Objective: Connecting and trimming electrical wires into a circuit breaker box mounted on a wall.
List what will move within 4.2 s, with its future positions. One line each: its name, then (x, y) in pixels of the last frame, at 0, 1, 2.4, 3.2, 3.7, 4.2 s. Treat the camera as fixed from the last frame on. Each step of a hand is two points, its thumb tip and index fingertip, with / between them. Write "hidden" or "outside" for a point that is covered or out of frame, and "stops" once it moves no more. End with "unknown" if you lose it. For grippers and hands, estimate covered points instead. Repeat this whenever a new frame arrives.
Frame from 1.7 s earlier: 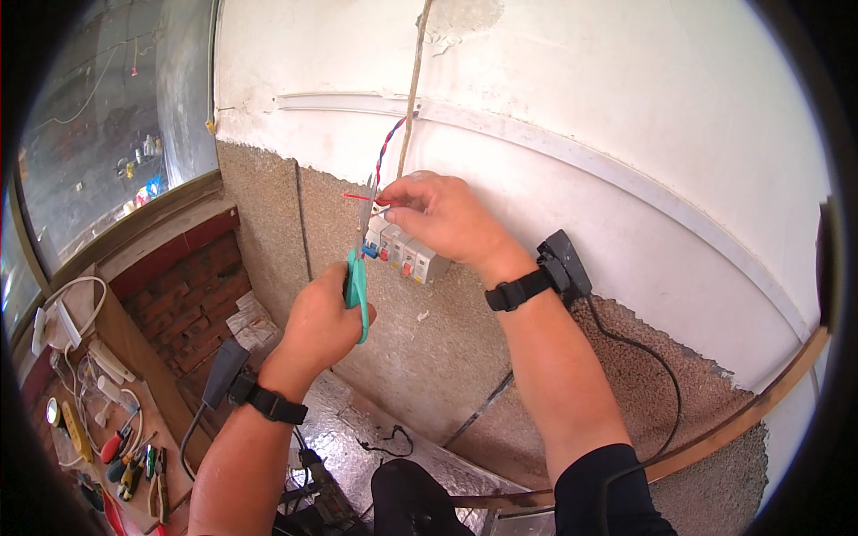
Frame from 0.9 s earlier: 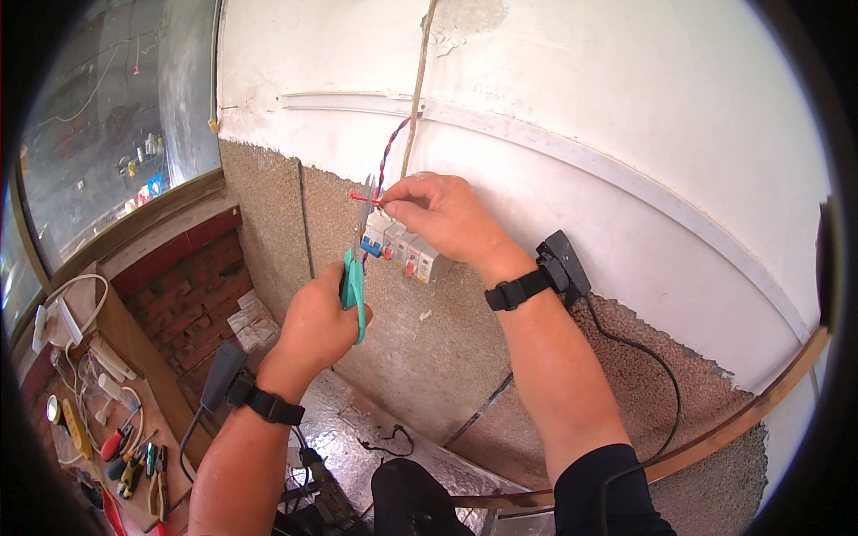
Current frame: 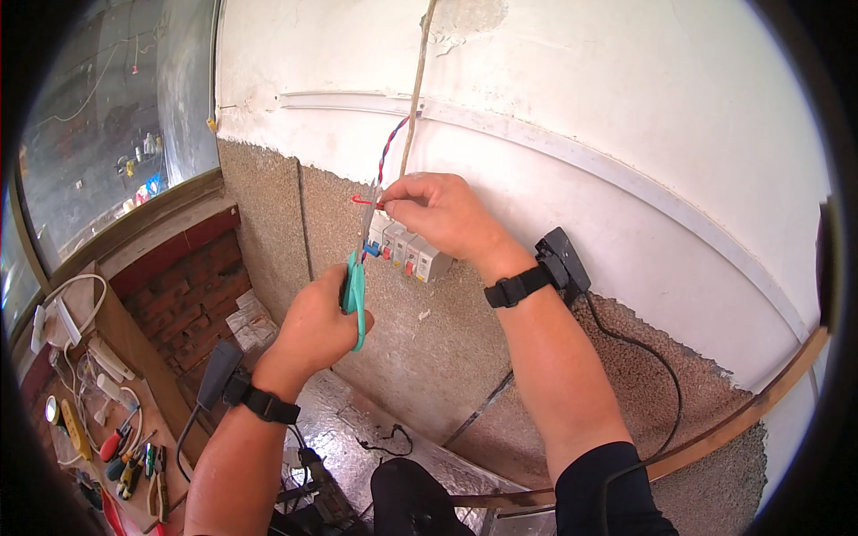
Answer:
teal-handled scissors: (358, 260) (359, 257) (337, 178) (374, 255) stops
left hand: (355, 318)/(348, 277) (351, 309)/(348, 279) (373, 215)/(356, 197) (377, 310)/(365, 281) (379, 305)/(365, 280) (377, 301)/(364, 281)

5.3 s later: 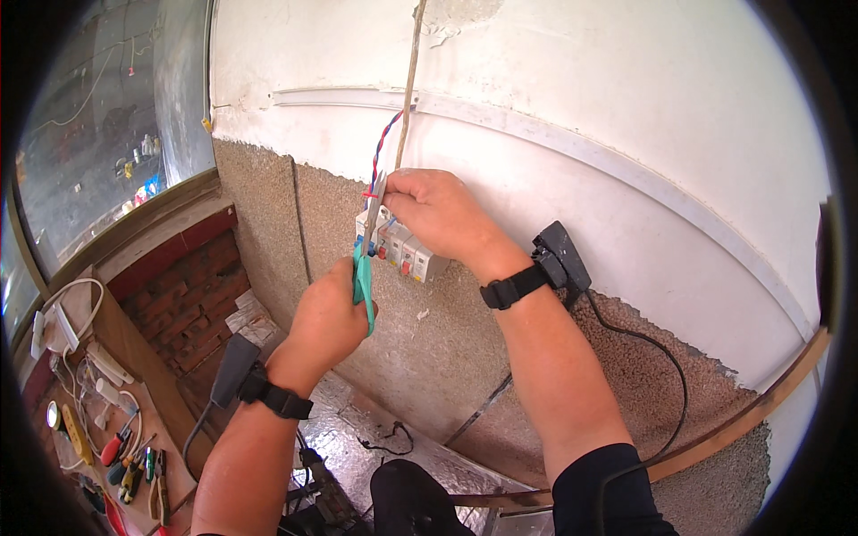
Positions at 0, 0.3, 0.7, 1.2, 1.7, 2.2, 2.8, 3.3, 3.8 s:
teal-handled scissors: (365, 251) (361, 249) (322, 246) (180, 436) (137, 487) (138, 483) (130, 457) (124, 428) (124, 428)
short red wire: (377, 196) (375, 197) (380, 199) (387, 202) (387, 202) (387, 202) (398, 198) (400, 236) (392, 249)
short blue wire: (389, 221) hidden hidden hidden hidden hidden (406, 216) (403, 247) hidden
left hand: (357, 300)/(350, 279) (355, 306)/(353, 277) (334, 304)/(337, 273) (203, 469)/(186, 452) (153, 504)/(138, 496) (142, 513)/(130, 497) (262, 294)/(259, 276) (379, 259)/(377, 250) (386, 264)/(391, 273)
right hand: (389, 201)/(378, 195) (389, 201)/(378, 197) (393, 197)/(376, 197) (435, 183)/(422, 160) (452, 171)/(446, 137) (378, 301)/(354, 277) (421, 204)/(408, 192) (412, 235)/(401, 225) (405, 248)/(393, 236)

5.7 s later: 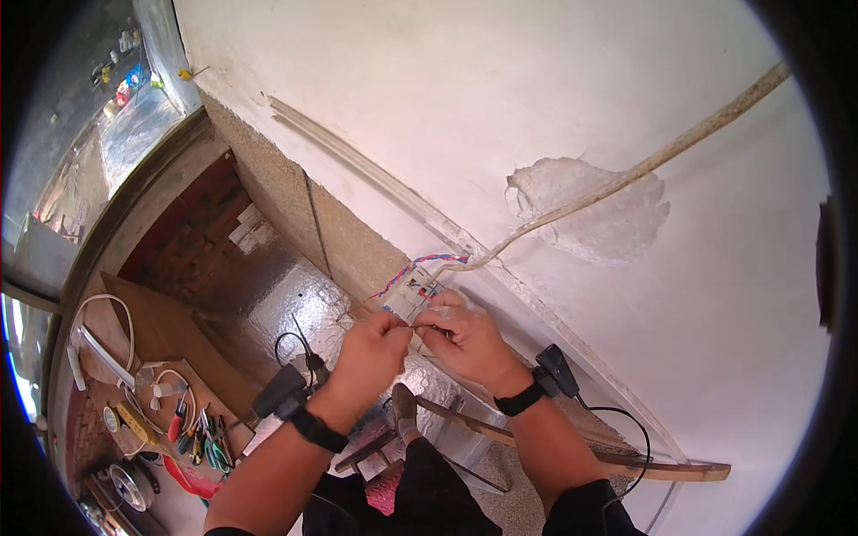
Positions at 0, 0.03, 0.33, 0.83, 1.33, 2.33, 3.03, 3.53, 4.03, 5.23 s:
left hand: (410, 337)/(409, 333) (410, 339)/(407, 337) (391, 328)/(396, 314) (400, 337)/(403, 332) (401, 338)/(405, 335) (391, 338)/(397, 325) (394, 333)/(391, 321) (409, 331)/(405, 334) (405, 336)/(401, 325) (412, 332)/(416, 321)

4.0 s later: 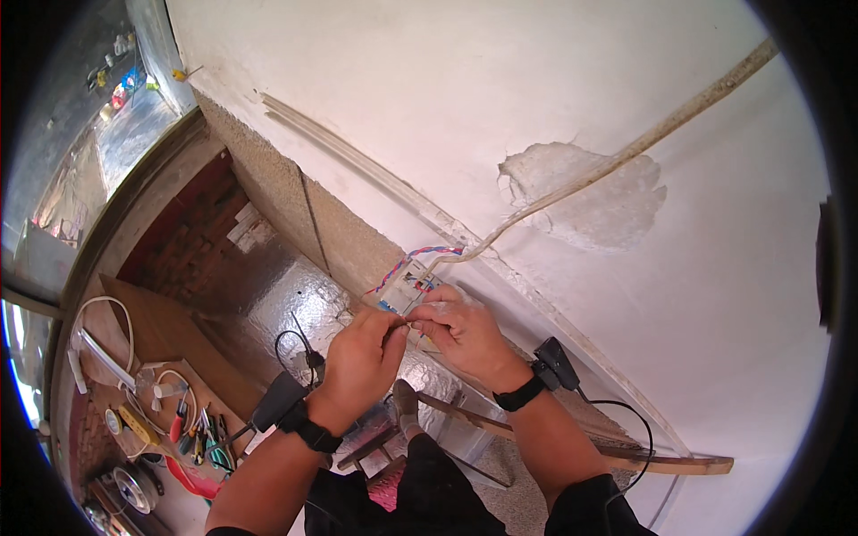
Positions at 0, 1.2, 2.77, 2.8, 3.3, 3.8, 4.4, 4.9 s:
short red wire: (409, 319) (423, 314) (421, 314) (428, 309) stops
short blue wire: hidden (423, 329) (426, 327) (427, 326) (429, 304) stops
left hand: (401, 332)/(397, 320) (408, 328)/(412, 316) (396, 339)/(394, 323) (396, 343)/(393, 327) (417, 346)/(421, 342) (406, 351)/(408, 351) (416, 348)/(413, 340) (406, 351)/(403, 341)
right hand: (422, 328)/(412, 317) (425, 316)/(427, 309) (437, 327)/(432, 316) (438, 329)/(433, 318) (433, 339)/(425, 332) (435, 335)/(429, 330) stops

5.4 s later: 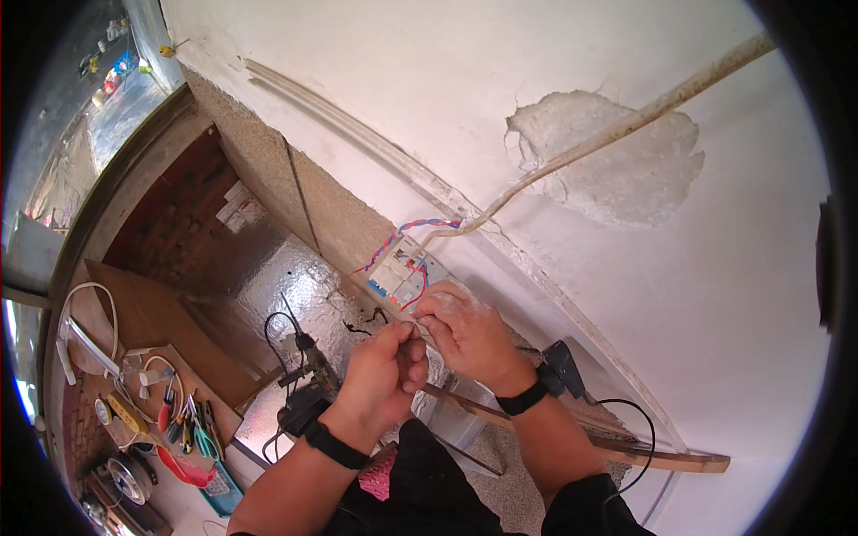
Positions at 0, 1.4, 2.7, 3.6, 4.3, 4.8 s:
left hand: (405, 327)/(410, 327) (413, 334)/(413, 334) (408, 336)/(403, 328) (415, 325)/(417, 322) (430, 335)/(433, 318) (424, 345)/(425, 328)
right hand: (427, 318)/(423, 313) (425, 318)/(420, 314) (428, 318)/(422, 312) (433, 316)/(427, 310) (435, 322)/(436, 307) (463, 289)/(453, 285)

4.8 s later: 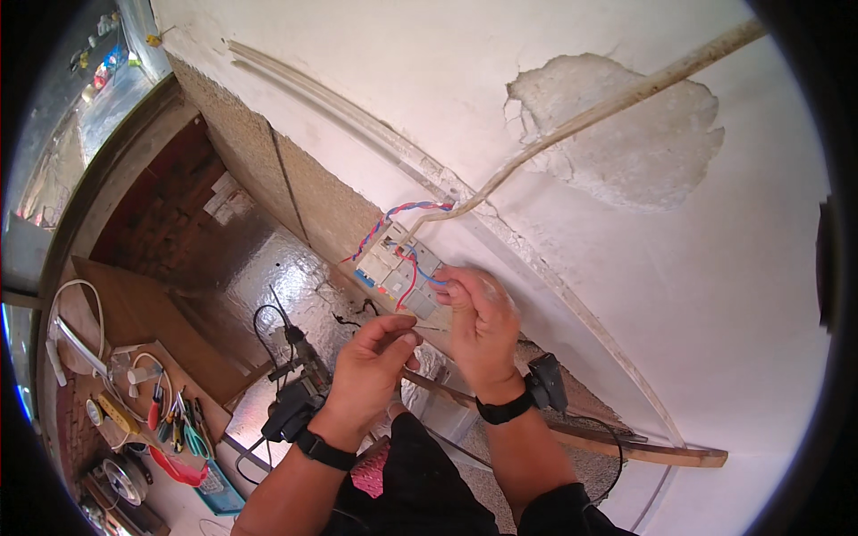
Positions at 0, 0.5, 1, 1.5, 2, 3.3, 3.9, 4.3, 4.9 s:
short blue wire: (429, 277) (428, 281) (425, 282) (423, 280) (438, 275) (485, 241) (468, 262) (455, 278) (439, 281)
left hand: (414, 339)/(415, 321) (404, 343)/(405, 329) (385, 349)/(387, 336) (373, 355)/(375, 341) (333, 399)/(335, 387) (246, 458)/(244, 454) (185, 456)/(174, 441) (182, 440)/(178, 433) (200, 454)/(196, 448)
right hand: (455, 279)/(445, 275) (452, 283)/(449, 286) (443, 309)/(436, 292) (434, 312)/(431, 297) (448, 293)/(442, 288) (494, 230)/(497, 226) (457, 275)/(454, 276) (460, 291)/(469, 291) (427, 293)/(422, 300)

